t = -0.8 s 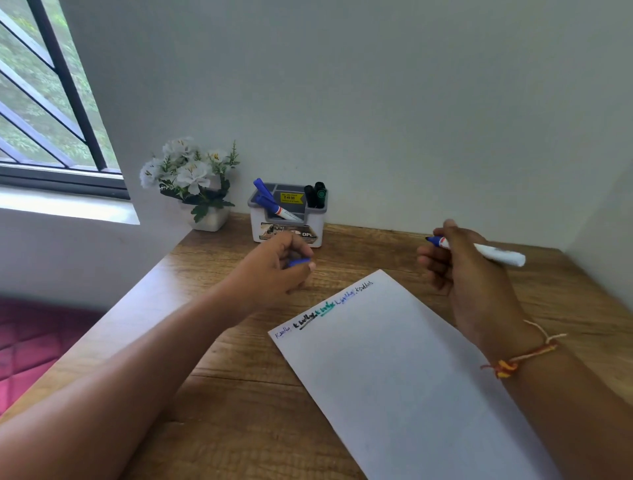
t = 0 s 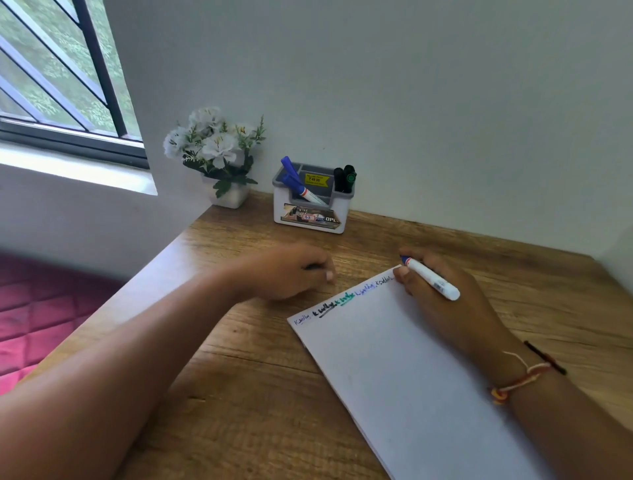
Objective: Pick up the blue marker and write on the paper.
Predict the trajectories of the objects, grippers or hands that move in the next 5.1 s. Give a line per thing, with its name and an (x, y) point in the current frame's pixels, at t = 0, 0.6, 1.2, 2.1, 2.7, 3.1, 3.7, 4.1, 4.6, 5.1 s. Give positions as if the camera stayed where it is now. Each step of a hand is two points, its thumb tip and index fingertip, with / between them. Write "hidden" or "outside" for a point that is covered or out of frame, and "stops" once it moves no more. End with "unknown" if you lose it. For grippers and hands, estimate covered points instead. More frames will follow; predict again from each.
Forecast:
blue marker with white barrel: (430, 277) (383, 314) (362, 321) (367, 318) (372, 317) (371, 320) (368, 314) (376, 311) (381, 308) (383, 309)
blue marker cap: (315, 266) (296, 280) stops
left hand: (330, 277)/(338, 281) (311, 307)/(338, 292) (312, 311)/(338, 294) stops
right hand: (405, 267)/(399, 251) (332, 319)/(328, 313) (310, 326)/(323, 318) (330, 329)/(331, 331) (332, 328)/(334, 327) (333, 327)/(336, 328) (331, 322)/(339, 327) (339, 322)/(345, 327) stops

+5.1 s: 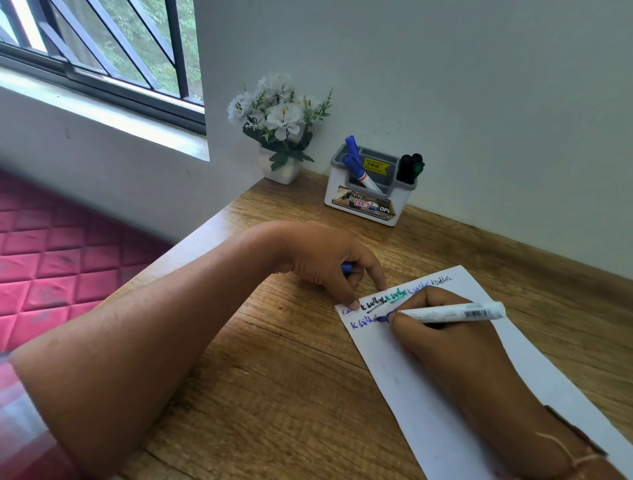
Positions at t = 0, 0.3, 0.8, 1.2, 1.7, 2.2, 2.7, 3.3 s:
blue marker with white barrel: (441, 314) (446, 314) (474, 296) (501, 276) (486, 271) (471, 270) (467, 265) (437, 278)
blue marker cap: (347, 268) (347, 268) (352, 250) (384, 237) (395, 243) (407, 247) (406, 246) (411, 238)
left hand: (357, 305)/(386, 287) (358, 304)/(387, 286) (361, 272)/(389, 251) (389, 262)/(392, 230) (397, 263)/(407, 242) (408, 262)/(417, 246) (410, 258)/(418, 248) (413, 255)/(416, 233)
right hand: (392, 320)/(398, 327) (396, 317)/(402, 320) (428, 280)/(425, 271) (472, 258)/(466, 249) (484, 256)/(458, 251) (465, 261)/(456, 258) (461, 262)/(453, 256) (429, 281)/(422, 270)

